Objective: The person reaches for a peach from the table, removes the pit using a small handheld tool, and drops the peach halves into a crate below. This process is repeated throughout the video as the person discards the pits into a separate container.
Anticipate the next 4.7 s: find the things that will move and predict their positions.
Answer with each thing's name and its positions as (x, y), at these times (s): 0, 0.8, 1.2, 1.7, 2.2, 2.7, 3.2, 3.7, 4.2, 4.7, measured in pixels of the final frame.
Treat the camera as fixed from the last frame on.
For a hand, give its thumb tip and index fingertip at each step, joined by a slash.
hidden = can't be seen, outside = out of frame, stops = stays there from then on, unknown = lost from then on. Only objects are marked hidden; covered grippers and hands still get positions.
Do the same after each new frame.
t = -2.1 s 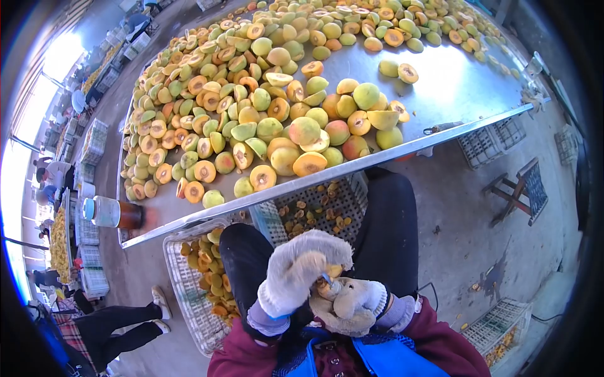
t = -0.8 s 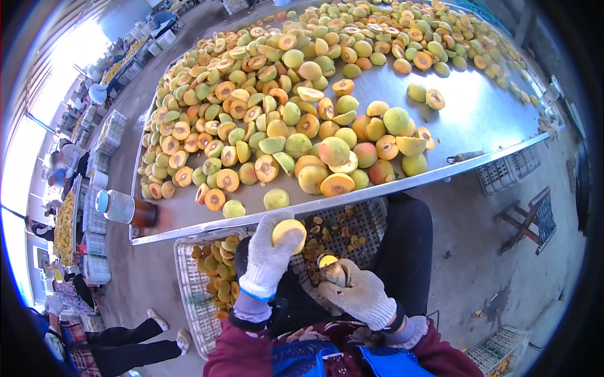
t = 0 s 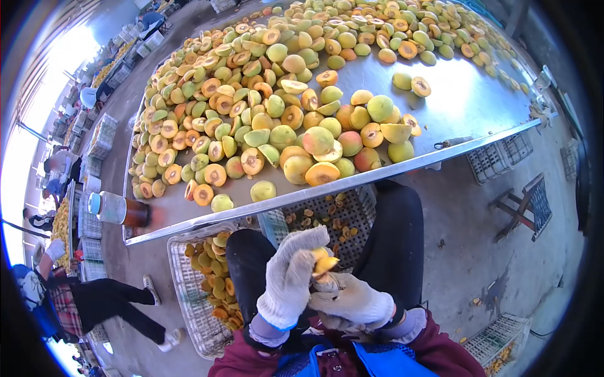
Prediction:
small metal pitting tool: (321, 274) (323, 274) (310, 257) (310, 258) (322, 263) (328, 269) (336, 264) (342, 279) stops
orange-fleshed peach half: (322, 259) (282, 263) hidden hidden hidden hidden hidden hidden hidden hidden
yellow-green peach half: (263, 191) (263, 191) (260, 190) (296, 217) (314, 251) (328, 258) (334, 244) (337, 250) (340, 255) (347, 260)
left hand: (306, 251)/(319, 240) (260, 239)/(284, 234) (263, 194)/(246, 184) (288, 208)/(305, 197) (296, 229)/(326, 228) (332, 243)/(340, 242) (333, 239)/(339, 229) (352, 245)/(351, 238) (351, 254)/(348, 237) (345, 264)/(357, 247)
right hand: (309, 293)/(314, 296) (337, 302)/(328, 313) (307, 283)/(311, 286) (306, 280)/(312, 277) (312, 281)/(324, 269) (320, 292)/(320, 289) (324, 287)/(324, 290) (332, 303)/(329, 308) (335, 300)/(334, 307) (345, 303)/(337, 317)

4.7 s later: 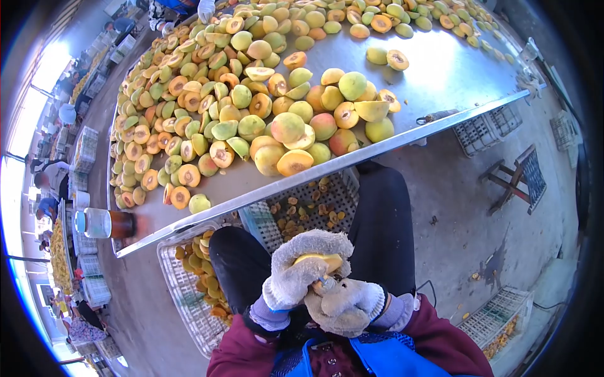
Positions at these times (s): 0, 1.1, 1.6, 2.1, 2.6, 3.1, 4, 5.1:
small metal pitting tool: (323, 282) (293, 257) (299, 257) (304, 256) (309, 263) (323, 252) (308, 262) hidden
small green peach half: (199, 204) hidden (297, 238) (286, 244) (305, 248) (303, 251) (298, 255) hidden
left hand: (320, 264)/(334, 241) (216, 192)/(193, 195) (312, 236)/(300, 210) (254, 219)/(292, 213) (282, 233)/(305, 222) (281, 241)/(296, 213) (272, 261)/(285, 228) (346, 242)/(346, 223)
right hand: (327, 303)/(321, 317) (289, 285)/(294, 290) (286, 280)/(292, 276) (295, 278)/(305, 263) (296, 289)/(299, 284) (309, 272)/(312, 266) (299, 285)/(301, 275) (333, 296)/(329, 303)

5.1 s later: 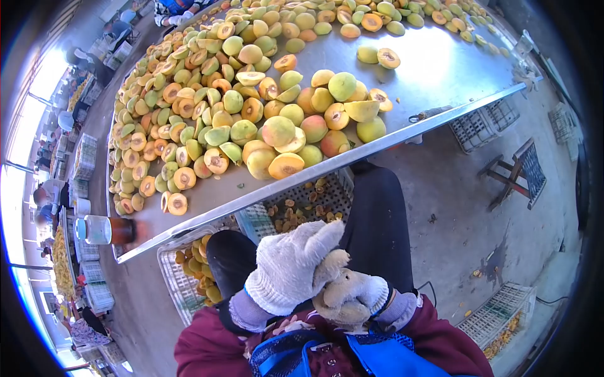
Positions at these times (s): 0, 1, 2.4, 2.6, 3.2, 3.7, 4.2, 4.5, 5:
small metal pitting tool: hidden (324, 274) (316, 247) (319, 228) (304, 263) (303, 264) (306, 272) stops
large yellow peach half: (261, 163) (261, 163) (241, 179) (293, 245) (269, 246) (291, 259) (288, 261) (295, 264) (292, 264)
left hand: (335, 245)/(334, 226) (329, 247)/(333, 233) (257, 188)/(237, 170) (300, 252)/(283, 234) (262, 247)/(268, 216) (265, 258)/(286, 227) (251, 250)/(292, 226) (259, 251)/(303, 235) (310, 280)/(293, 233)
right hand: (324, 298)/(321, 305) (321, 297)/(318, 308) (307, 270)/(309, 275) (317, 248)/(305, 248) (295, 283)/(300, 265) (294, 289)/(300, 275) (297, 292)/(307, 272) (298, 293)/(308, 274) (297, 297)/(300, 282)

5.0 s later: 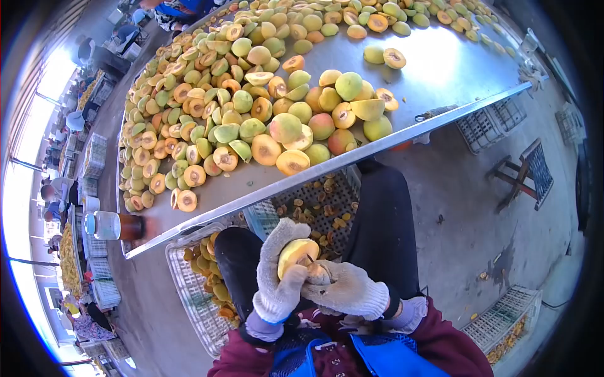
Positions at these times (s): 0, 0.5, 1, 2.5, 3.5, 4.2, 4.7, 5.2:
small metal pitting tool: (313, 270) (323, 275) (330, 282) (283, 257) (297, 263) hidden hidden (315, 266)
large yellow peach half: (297, 257) (308, 253) (326, 264) hidden hidden hidden hidden hidden
small orange peach half: (186, 201) (186, 201) (186, 201) (195, 195) (293, 251) hidden hidden (317, 253)
left hand: (314, 273)/(299, 227) (321, 244)/(320, 227) (328, 262)/(340, 246) (195, 195)/(187, 194) (267, 238)/(295, 231) (319, 260)/(318, 249) (316, 243)/(321, 239) (308, 222)/(327, 238)
right hand: (301, 291)/(305, 277) (311, 299)/(313, 299) (335, 308)/(325, 310) (278, 283)/(284, 284) (288, 286)/(294, 276) (317, 314)/(315, 314) (312, 299)/(310, 302) (324, 297)/(316, 300)

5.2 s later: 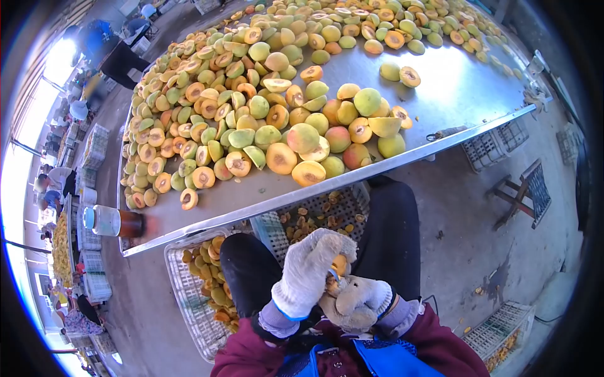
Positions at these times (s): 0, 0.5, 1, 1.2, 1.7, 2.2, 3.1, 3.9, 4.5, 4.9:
small metal pitting tool: (333, 277) (338, 256) (327, 253) (329, 255) (324, 258) (328, 272) (316, 261) (324, 257) (327, 262) (332, 278)
small orange peach half: (338, 265) (280, 249) hidden hidden hidden hidden hidden hidden hidden hidden
wide orange peach half: (309, 173) (309, 173) (310, 170) (304, 167) (315, 248) (332, 253) hidden hidden hidden hidden
large golden peach half: (281, 158) (281, 158) (281, 158) (281, 158) (281, 158) (281, 158) (281, 158) (324, 244) (329, 249) (338, 257)
left hand: (332, 235)/(346, 251) (258, 219)/(285, 228) (321, 177)/(297, 157) (313, 168)/(296, 155) (291, 235)/(313, 218) (322, 233)/(330, 227) (260, 188)/(241, 169) (308, 233)/(316, 220) (310, 234)/(322, 223) (329, 239)/(336, 233)
right hand: (343, 307)/(332, 310) (343, 291)/(339, 299) (319, 281)/(309, 275) (321, 282)/(312, 272) (313, 281)/(328, 269) (319, 289)/(321, 289) (313, 292)/(313, 296) (314, 277)/(323, 266) (313, 282)/(318, 273) (326, 306)/(323, 311)

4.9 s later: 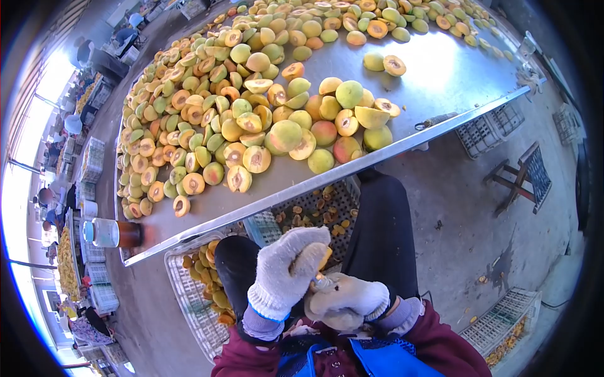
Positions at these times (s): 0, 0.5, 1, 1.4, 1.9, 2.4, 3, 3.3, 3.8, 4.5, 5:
small metal pitting tool: (318, 279) (325, 245) (302, 258) (303, 258) (314, 271) (314, 267) (312, 270) (315, 268) (319, 273) (326, 278) (319, 249)
large golden peach half: (321, 257) (207, 258) hidden hidden hidden hidden hidden hidden hidden hidden hidden
pale yellow peach half: (239, 179) (239, 179) (242, 180) (284, 251) (309, 252) (308, 261) (308, 262) (316, 257) (308, 257) (318, 255) hidden
left hand: (310, 240)/(318, 233) (189, 246)/(197, 239) (247, 178)/(235, 172) (264, 236)/(291, 222) (306, 253)/(309, 232) (284, 244)/(314, 231) (293, 240)/(320, 238) (311, 239)/(322, 240) (312, 250)/(312, 234) (340, 253)/(336, 228) (191, 245)/(197, 241)
right hand: (312, 307)/(311, 312) (332, 275)/(322, 288) (295, 283)/(299, 286) (291, 284)/(301, 276) (303, 285)/(312, 272) (300, 288)/(303, 272) (300, 291)/(306, 276) (302, 292)/(305, 282) (310, 295)/(313, 301) (341, 299)/(336, 314) (317, 278)/(314, 289)

